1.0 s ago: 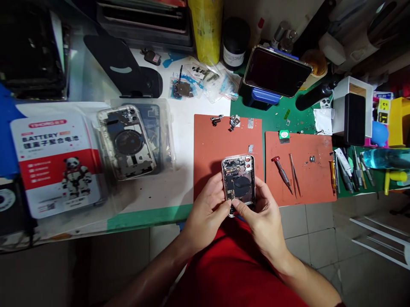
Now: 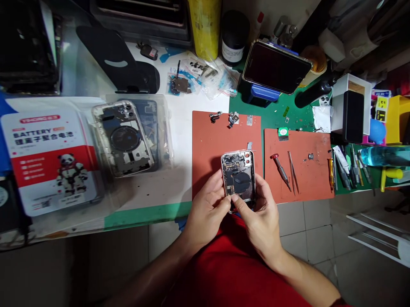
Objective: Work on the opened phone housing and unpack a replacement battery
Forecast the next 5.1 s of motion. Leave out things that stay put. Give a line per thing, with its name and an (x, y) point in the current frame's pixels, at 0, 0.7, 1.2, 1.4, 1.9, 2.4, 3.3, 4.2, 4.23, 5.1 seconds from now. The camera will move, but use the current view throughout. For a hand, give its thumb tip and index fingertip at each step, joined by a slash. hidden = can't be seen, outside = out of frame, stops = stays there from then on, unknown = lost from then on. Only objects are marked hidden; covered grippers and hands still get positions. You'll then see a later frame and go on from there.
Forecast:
left hand: (234, 195)/(229, 164) (238, 195)/(233, 164) (235, 197)/(233, 162) (235, 196)/(233, 163) (237, 195)/(233, 163) (237, 196)/(237, 164) (239, 198)/(236, 164) (237, 190)/(234, 167) (237, 189)/(234, 167) (211, 192)/(215, 175)
right hand: (234, 195)/(247, 174) (237, 195)/(249, 174) (237, 193)/(246, 172) (236, 193)/(245, 174) (236, 192)/(245, 173) (241, 195)/(246, 174) (236, 194)/(247, 173) (240, 190)/(247, 175) (240, 190)/(247, 175) (251, 185)/(242, 182)

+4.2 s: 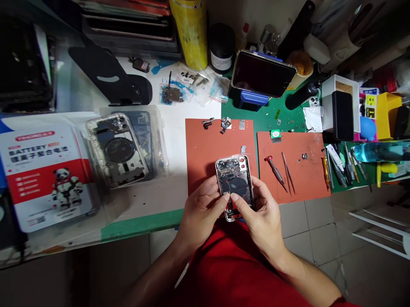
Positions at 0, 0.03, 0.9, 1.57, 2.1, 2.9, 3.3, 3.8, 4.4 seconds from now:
opened phone housing with circuit board: (234, 187) (234, 187) (234, 190) (216, 181) (215, 179) (215, 179) (215, 180) (215, 179) (205, 193)
left hand: (232, 194)/(228, 171) (231, 194)/(228, 171) (206, 198)/(210, 180) (197, 211)/(208, 200) (216, 204)/(213, 180) (217, 207)/(211, 183) (218, 205)/(211, 184) (217, 206)/(210, 183) (184, 190)/(188, 176)
right hand: (234, 194)/(241, 179) (234, 194)/(241, 179) (244, 188)/(237, 185) (225, 177)/(225, 181) (234, 186)/(230, 191) (231, 183)/(227, 183) (232, 183)/(227, 183) (225, 181)/(227, 179) (213, 197)/(214, 194)

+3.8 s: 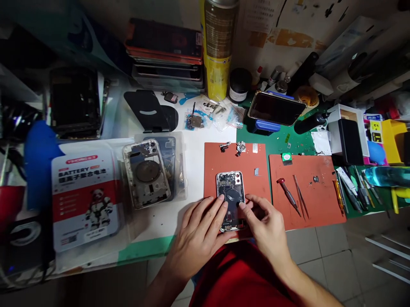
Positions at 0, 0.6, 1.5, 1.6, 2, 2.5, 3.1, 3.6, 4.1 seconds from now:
opened phone housing with circuit board: (231, 200) (226, 217) (228, 229) (228, 230) (232, 228) (233, 220) stops
left hand: (232, 229)/(227, 204) (206, 213)/(207, 197) (223, 215)/(221, 209) (224, 215)/(222, 208) (227, 217)/(225, 207) (226, 216)/(225, 201) (227, 217)/(226, 205) (226, 217)/(225, 202) (224, 216)/(224, 198)
right hand: (242, 203)/(242, 200) (237, 224)/(235, 218) (240, 240)/(233, 232) (241, 241)/(234, 233) (246, 238)/(239, 227) (253, 228)/(246, 217) (252, 226)/(246, 216) (250, 224)/(244, 214) (250, 222)/(243, 213)

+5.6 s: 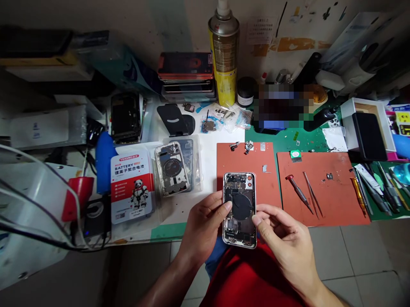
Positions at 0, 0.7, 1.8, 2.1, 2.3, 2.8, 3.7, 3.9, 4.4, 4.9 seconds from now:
opened phone housing with circuit board: (240, 210) (236, 216) (240, 208) (239, 202) (241, 202) (244, 203) stops
left hand: (234, 202)/(236, 190) (233, 203)/(231, 198) (235, 199)/(238, 192) (234, 199)/(233, 189) (232, 202)/(232, 189) (238, 204)/(237, 186) (234, 215)/(239, 188) (233, 212)/(237, 190) (234, 205)/(238, 188) (237, 196)/(238, 186)
right hand: (256, 217)/(252, 211) (247, 224)/(239, 216) (254, 211)/(249, 205) (256, 207)/(257, 198) (249, 202)/(251, 198) (245, 199)/(251, 206) (241, 196)/(251, 201) (241, 196)/(251, 201) (241, 196)/(250, 198) (247, 194)/(251, 202)

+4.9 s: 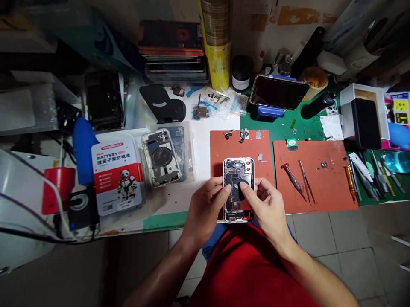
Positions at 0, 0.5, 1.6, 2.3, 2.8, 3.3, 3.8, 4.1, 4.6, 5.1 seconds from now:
opened phone housing with circuit board: (238, 190) (238, 189) (245, 195) (240, 194) (235, 194) (233, 196) (231, 194) (233, 192) (233, 193) (235, 186)
left hand: (231, 185)/(232, 176) (231, 186)/(231, 176) (238, 194)/(239, 187) (233, 188)/(235, 182) (229, 183)/(226, 183) (229, 184)/(226, 185) (228, 184)/(230, 181) (229, 184)/(227, 184) (231, 184)/(231, 184) (230, 180)/(234, 177)
right hand: (241, 183)/(245, 191) (238, 186)/(243, 189) (245, 179)/(251, 176) (256, 189)/(250, 179) (244, 218)/(243, 203) (243, 218)/(242, 202) (238, 223)/(237, 202) (241, 220)/(240, 201) (241, 218)/(239, 201) (249, 204)/(245, 194)

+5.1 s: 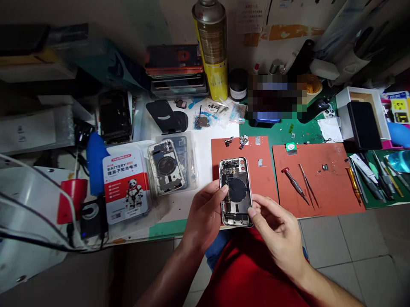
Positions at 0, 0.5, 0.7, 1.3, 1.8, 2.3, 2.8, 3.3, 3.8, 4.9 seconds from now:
opened phone housing with circuit board: (236, 192) (237, 192) (240, 193) (245, 191) (242, 188) stops
red-capped precision screwdriver: (295, 185) (295, 185) (295, 185) (295, 185) (295, 185) (295, 185) (291, 182) (260, 151) (230, 147) (249, 182)
left hand: (231, 186)/(235, 183) (232, 187)/(236, 188) (235, 190)/(236, 191) (227, 202)/(227, 195) (239, 215)/(238, 198) (239, 212)/(238, 196) (238, 209)/(240, 194) (236, 216)/(233, 201) (225, 206)/(226, 199) (221, 196)/(223, 194)
right hand: (250, 209)/(246, 199) (252, 203)/(247, 197) (253, 202)/(247, 199) (256, 196)/(252, 200) (254, 193)/(252, 197) (268, 193)/(267, 204) (296, 186)/(294, 185) (246, 156)/(267, 127) (226, 154)/(230, 139) (248, 181)/(260, 168)

